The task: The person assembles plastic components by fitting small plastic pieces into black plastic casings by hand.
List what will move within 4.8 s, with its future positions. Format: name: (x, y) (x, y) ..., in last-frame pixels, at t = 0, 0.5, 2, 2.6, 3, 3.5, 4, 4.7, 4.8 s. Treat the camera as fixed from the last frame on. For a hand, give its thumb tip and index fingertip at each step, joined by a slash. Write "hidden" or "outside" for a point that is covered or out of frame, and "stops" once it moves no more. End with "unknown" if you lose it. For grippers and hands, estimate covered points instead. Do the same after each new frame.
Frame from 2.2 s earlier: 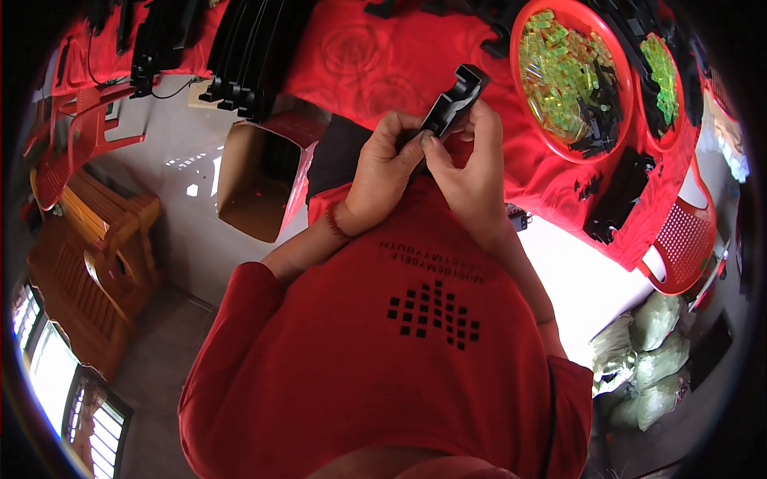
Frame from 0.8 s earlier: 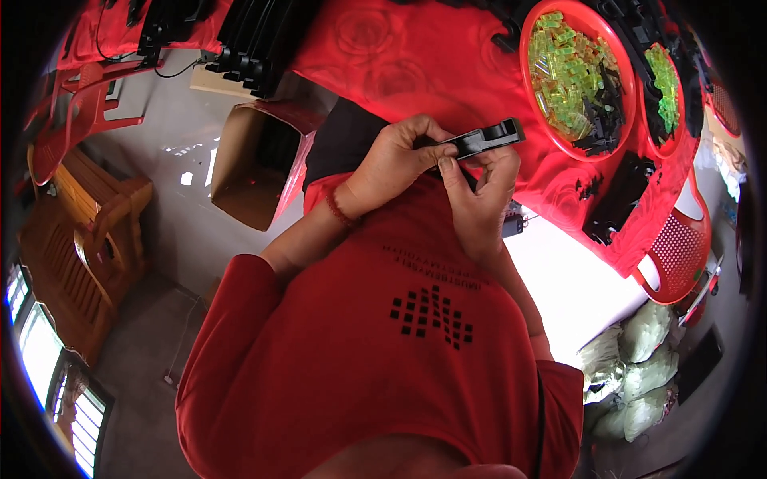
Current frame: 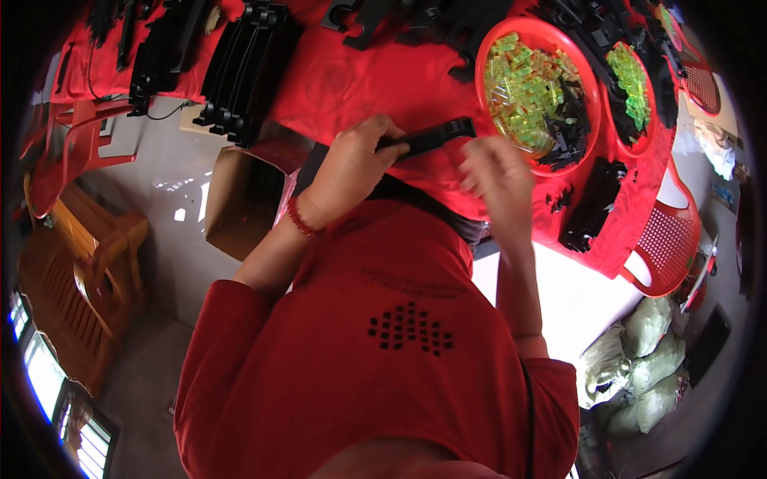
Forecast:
long black plastic casing: (413, 143) (422, 143) (439, 135) (416, 193) (426, 207) (410, 230) (408, 231) (409, 202) (406, 209)
left hand: (403, 150)/(399, 139) (414, 144)/(413, 131) (425, 146)/(421, 137) (406, 194)/(397, 189) (410, 214)/(412, 204) (396, 229)/(388, 226) (398, 234)/(399, 223) (391, 193)/(417, 201) (392, 196)/(418, 201)
right hand: (471, 151)/(468, 150) (512, 62)/(518, 60) (467, 121)/(475, 97) (438, 188)/(450, 160) (461, 195)/(466, 172) (439, 229)/(447, 200) (434, 231)/(443, 202) (439, 222)/(451, 208) (424, 215)/(421, 204)

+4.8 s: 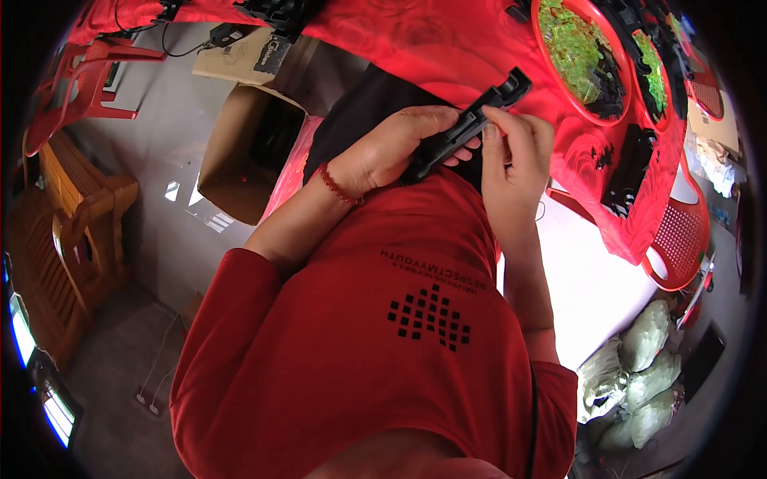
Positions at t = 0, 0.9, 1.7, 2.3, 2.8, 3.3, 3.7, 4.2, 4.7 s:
long black plastic casing: (467, 125) (467, 120) (463, 140) (461, 121) (463, 114) (468, 114) (470, 110) (468, 115) (468, 117)
left hand: (453, 109)/(476, 126) (447, 120)/(458, 121) (449, 137)/(455, 137) (455, 120)/(462, 120) (450, 105)/(466, 114) (459, 116)/(462, 109) (465, 125)/(460, 111) (459, 124)/(457, 113) (459, 127)/(453, 116)
right hand: (491, 128)/(489, 114) (458, 150)/(469, 131) (445, 164)/(447, 153) (463, 135)/(466, 123) (451, 130)/(469, 117) (465, 136)/(473, 126) (462, 137)/(480, 110) (462, 137)/(472, 124) (456, 135)/(466, 125)

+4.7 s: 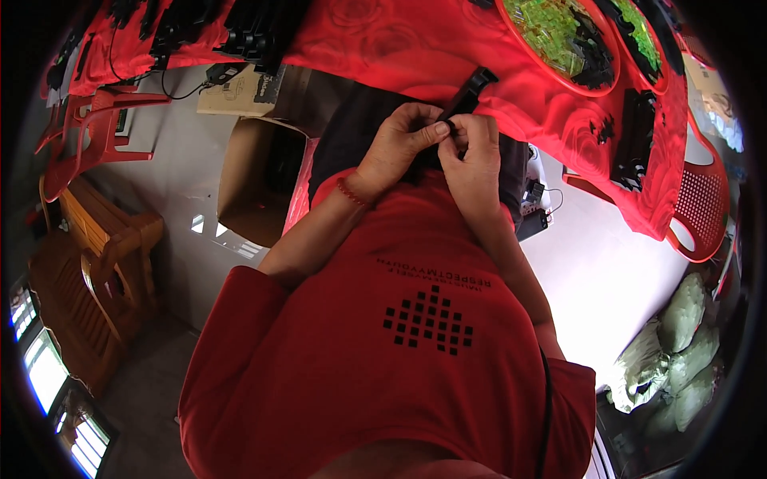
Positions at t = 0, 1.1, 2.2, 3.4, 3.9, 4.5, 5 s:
long black plastic casing: (453, 115) (470, 86) (463, 69) (461, 63) (455, 75) (451, 89) (528, 78)
small translucent yellow-green plastic piece: hidden hidden (481, 81) (576, 123) (544, 99) (497, 68) (497, 68)
left hand: (445, 126)/(440, 116) (454, 103)/(454, 78) (447, 95)/(448, 70) (449, 94)/(454, 63) (455, 100)/(449, 66) (453, 110)/(450, 75) (488, 112)/(476, 75)
right hand: (445, 135)/(452, 124) (462, 114)/(467, 104) (489, 81)/(497, 74) (584, 117)/(583, 115) (507, 66)/(512, 62) (468, 115)/(483, 74) (517, 143)/(542, 119)

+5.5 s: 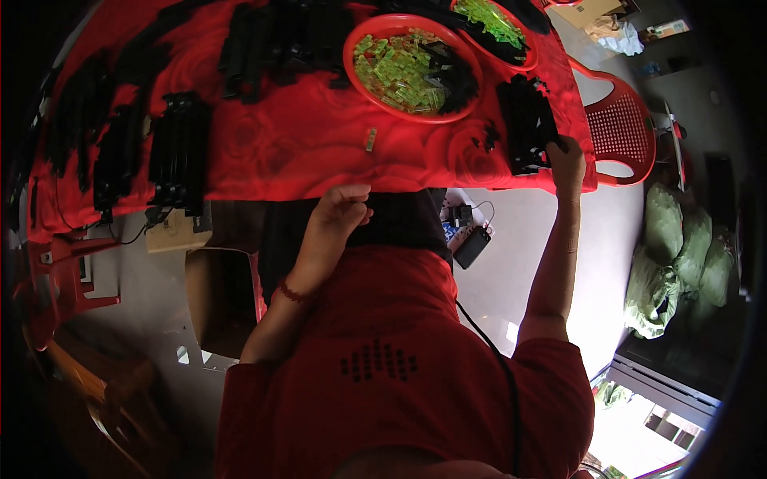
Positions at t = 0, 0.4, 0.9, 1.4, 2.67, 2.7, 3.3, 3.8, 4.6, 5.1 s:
long black plastic casing: hidden hidden hidden hidden (295, 139) (297, 142) (302, 158) (312, 143) (324, 175) (345, 187)
small translucent yellow-green plastic piece: (370, 140) (370, 140) (370, 140) (371, 141) hidden hidden hidden (349, 149) (341, 156) (336, 184)
left hand: (361, 205)/(365, 189) (364, 209)/(369, 196) (375, 208)/(378, 199) (340, 161)/(336, 144) (298, 157)/(282, 140) (301, 163)/(284, 144) (303, 182)/(290, 161) (284, 148)/(271, 127) (318, 202)/(322, 188) (337, 208)/(345, 195)
right hand: (551, 144)/(554, 139) (549, 136)/(551, 136) (438, 144)/(435, 132) (366, 149)/(374, 133) (378, 144)/(382, 131) (379, 143)/(383, 131) (375, 135)/(375, 132) (350, 151)/(350, 143) (359, 147)/(356, 137) (345, 180)/(347, 173)

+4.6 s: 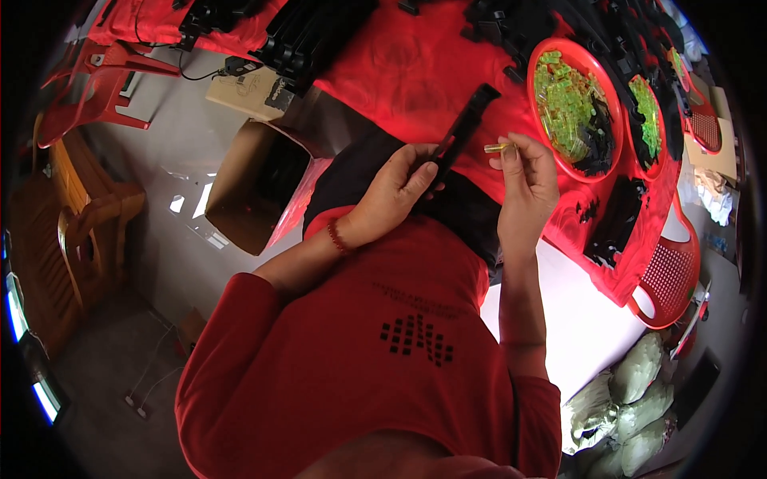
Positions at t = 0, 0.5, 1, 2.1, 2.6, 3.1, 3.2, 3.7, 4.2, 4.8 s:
long black plastic casing: (453, 143) (464, 166) (462, 165) (466, 167) (465, 168) (462, 166) (461, 167) (466, 167) (464, 166) (471, 171)
small translucent yellow-green plastic piece: (496, 147) (467, 161) hidden hidden hidden (459, 167) (459, 168) (459, 166) (459, 163) (467, 171)
left hand: (434, 163)/(440, 151) (445, 179)/(454, 171) (447, 187)/(461, 176) (449, 191)/(466, 156) (448, 192)/(464, 155) (445, 185)/(461, 153) (444, 181)/(462, 150) (450, 193)/(460, 147) (447, 180)/(463, 148) (452, 187)/(472, 152)
right hand: (510, 148)/(511, 137) (469, 161)/(476, 157) (468, 172)/(470, 163) (462, 171)/(470, 157) (458, 171)/(468, 160) (467, 172)/(463, 161) (473, 169)/(463, 161) (459, 169)/(462, 158) (461, 168)/(458, 161) (489, 176)/(471, 161)

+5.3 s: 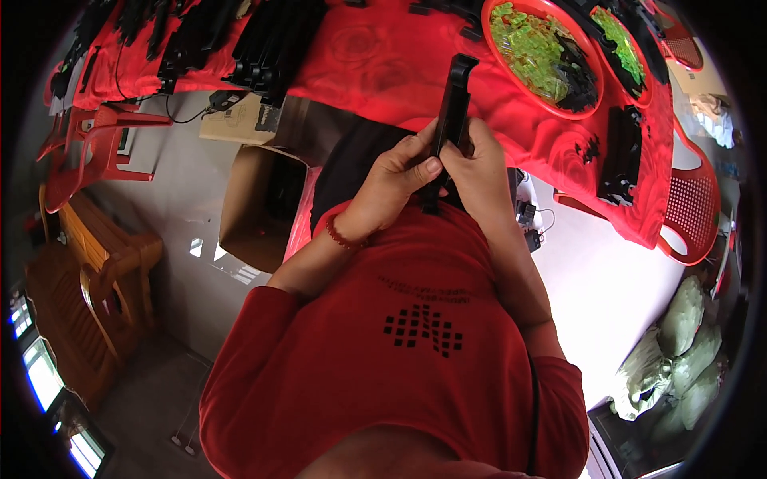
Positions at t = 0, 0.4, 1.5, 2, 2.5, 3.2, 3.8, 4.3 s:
long black plastic casing: (447, 132) (446, 136) (446, 108) (447, 109) (445, 112) stops
small black plastic piece: hidden hidden hidden (566, 51) (559, 51) (462, 88) (448, 103) (442, 104)
left hand: (442, 161)/(442, 121) (439, 162)/(442, 126) (439, 128)/(435, 118) (440, 128)/(438, 118) (439, 126)/(436, 120) (427, 118)/(434, 126) (426, 118)/(429, 129) (423, 122)/(428, 131)
right hand: (444, 138)/(446, 130) (450, 125)/(447, 129) (568, 38)/(570, 34) (566, 35)/(569, 34) (560, 35)/(550, 35) (469, 81)/(468, 82) (454, 96)/(457, 93) (449, 96)/(454, 97)

